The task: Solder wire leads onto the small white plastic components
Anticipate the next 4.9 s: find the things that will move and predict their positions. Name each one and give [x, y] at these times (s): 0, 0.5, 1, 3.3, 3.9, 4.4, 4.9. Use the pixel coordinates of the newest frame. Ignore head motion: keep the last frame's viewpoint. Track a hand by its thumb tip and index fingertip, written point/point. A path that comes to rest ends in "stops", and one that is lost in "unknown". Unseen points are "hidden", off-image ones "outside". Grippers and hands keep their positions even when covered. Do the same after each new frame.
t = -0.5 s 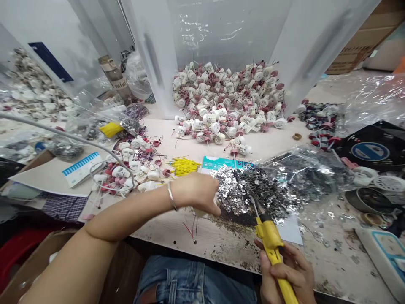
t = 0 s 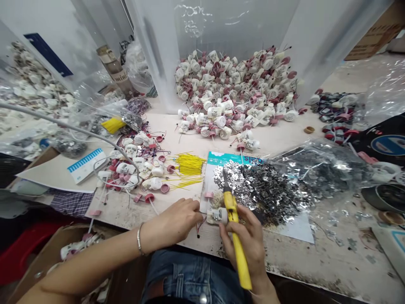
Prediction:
yellow soldering iron: [234, 225] [236, 219] [239, 220] hidden [254, 232] [241, 224] [254, 226]
white plastic component with pink cap: [218, 216] [221, 215] [225, 219] [238, 225] [236, 225] [217, 226] [218, 234]
left hand: [197, 221]/[196, 228] [210, 219]/[208, 220] [213, 222]/[215, 223] [228, 234]/[230, 230] [227, 208]/[227, 212] [214, 203]/[213, 209] [219, 203]/[217, 208]
right hand: [227, 227]/[226, 228] [225, 218]/[230, 221] [228, 224]/[231, 224] unknown

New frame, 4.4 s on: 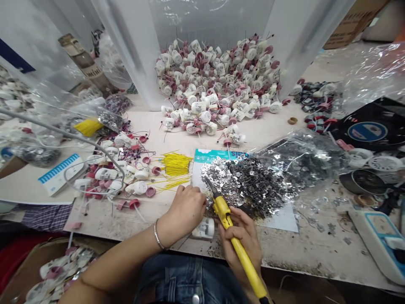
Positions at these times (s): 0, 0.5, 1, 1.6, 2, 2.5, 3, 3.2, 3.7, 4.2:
yellow soldering iron: [228, 223] [241, 223] [240, 231] [210, 204] [232, 209] [233, 244] [221, 243] [221, 243] [222, 243] [236, 237]
white plastic component with pink cap: [204, 228] [205, 236] [199, 228] [195, 226] [194, 227] [191, 226] [194, 226] stops
left hand: [202, 203]/[201, 209] [207, 202]/[205, 207] [194, 207]/[192, 214] [198, 198]/[197, 202] [192, 209]/[191, 217] [192, 206]/[192, 212] [193, 203]/[193, 207] stops
right hand: [224, 229]/[225, 239] [234, 228]/[235, 239] [238, 241]/[239, 236] [207, 205]/[199, 203] [225, 214]/[221, 214] [239, 260]/[240, 240] [230, 261]/[224, 242] [231, 263]/[224, 245] [232, 263]/[225, 245] [233, 253]/[232, 245]

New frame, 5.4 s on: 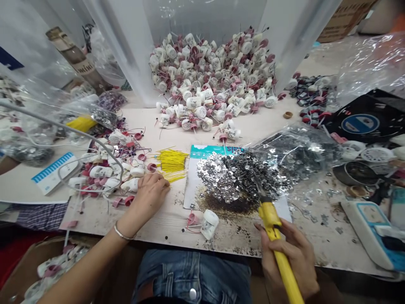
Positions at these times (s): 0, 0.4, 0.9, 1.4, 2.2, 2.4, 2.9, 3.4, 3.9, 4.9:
yellow soldering iron: [273, 228] [248, 202] [245, 220] [243, 250] [247, 238] [248, 235] [215, 220] [224, 212] [208, 220] hidden
white plastic component with pink cap: [209, 224] [209, 224] [209, 224] [209, 224] [209, 224] [209, 224] [202, 224] [206, 214] [201, 218] [202, 215]
short yellow wire lead: hidden [176, 174] [206, 204] [210, 202] [210, 202] [210, 203] [194, 196] hidden hidden [190, 209]
left hand: [167, 186]/[168, 187] [171, 180]/[174, 181] [203, 204]/[203, 209] [206, 203]/[206, 210] [206, 204]/[206, 211] [208, 207]/[209, 213] [196, 198]/[201, 196] [198, 224]/[201, 224] [199, 223]/[204, 224] [193, 221]/[194, 227]
right hand: [261, 230]/[265, 243] [238, 204]/[235, 200] [240, 229]/[244, 228] [251, 271]/[245, 258] unknown

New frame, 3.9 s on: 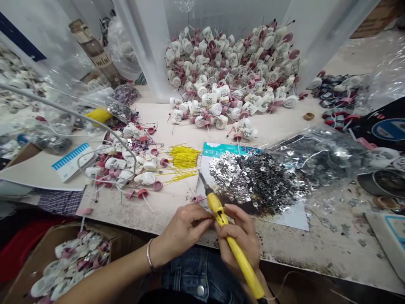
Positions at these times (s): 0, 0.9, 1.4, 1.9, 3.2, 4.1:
yellow soldering iron: [222, 220] hidden hidden [252, 245] [260, 213] [282, 223]
white plastic component with pink cap: [251, 133] [251, 133] [251, 133] [251, 133] [251, 133] [225, 124]
left hand: [212, 221]/[217, 223] [204, 219]/[206, 225] [203, 218]/[206, 225] [201, 218]/[204, 227] [192, 207]/[195, 200] [232, 126]/[225, 130]

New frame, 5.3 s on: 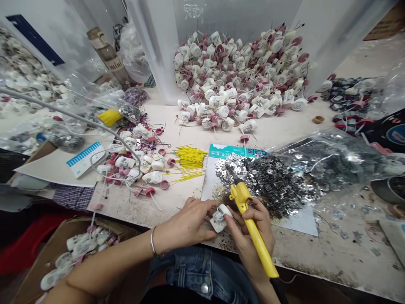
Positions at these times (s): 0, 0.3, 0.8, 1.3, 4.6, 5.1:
yellow soldering iron: [247, 213] [248, 211] [252, 211] [241, 211] [267, 236] [243, 223]
white plastic component with pink cap: [220, 218] [219, 218] [219, 219] [219, 209] [226, 213] [220, 220]
left hand: [215, 235]/[220, 210] [227, 231]/[222, 194] [225, 252]/[220, 261] [224, 233]/[211, 224] [221, 226]/[221, 212] [216, 202]/[217, 204]
right hand: [229, 216]/[240, 218] [229, 214]/[242, 217] [234, 205]/[248, 216] [227, 213]/[234, 214] [261, 253]/[261, 248] [239, 233]/[240, 235]

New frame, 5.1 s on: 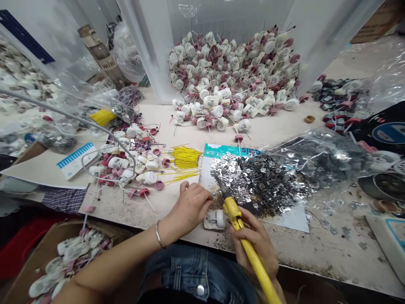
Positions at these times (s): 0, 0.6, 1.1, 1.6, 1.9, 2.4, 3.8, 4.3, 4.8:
yellow soldering iron: [237, 221] [246, 238] [246, 239] [237, 229] [253, 219] [262, 206] [242, 246] [250, 243] [258, 240]
short yellow wire lead: hidden hidden hidden hidden hidden [191, 174] [214, 200] [215, 199] [210, 198]
left hand: [211, 201]/[211, 204] [214, 197]/[212, 201] [214, 197]/[211, 201] [214, 196]/[211, 201] [205, 199]/[203, 202] [188, 177]/[189, 178] [212, 199]/[210, 204] [211, 199]/[211, 206] [207, 199]/[207, 202]
right hand: [233, 231]/[234, 233] [253, 259]/[251, 240] [255, 258]/[253, 240] [226, 232]/[228, 237] [245, 217]/[241, 215] [250, 206]/[251, 208] [253, 268]/[246, 251] unknown

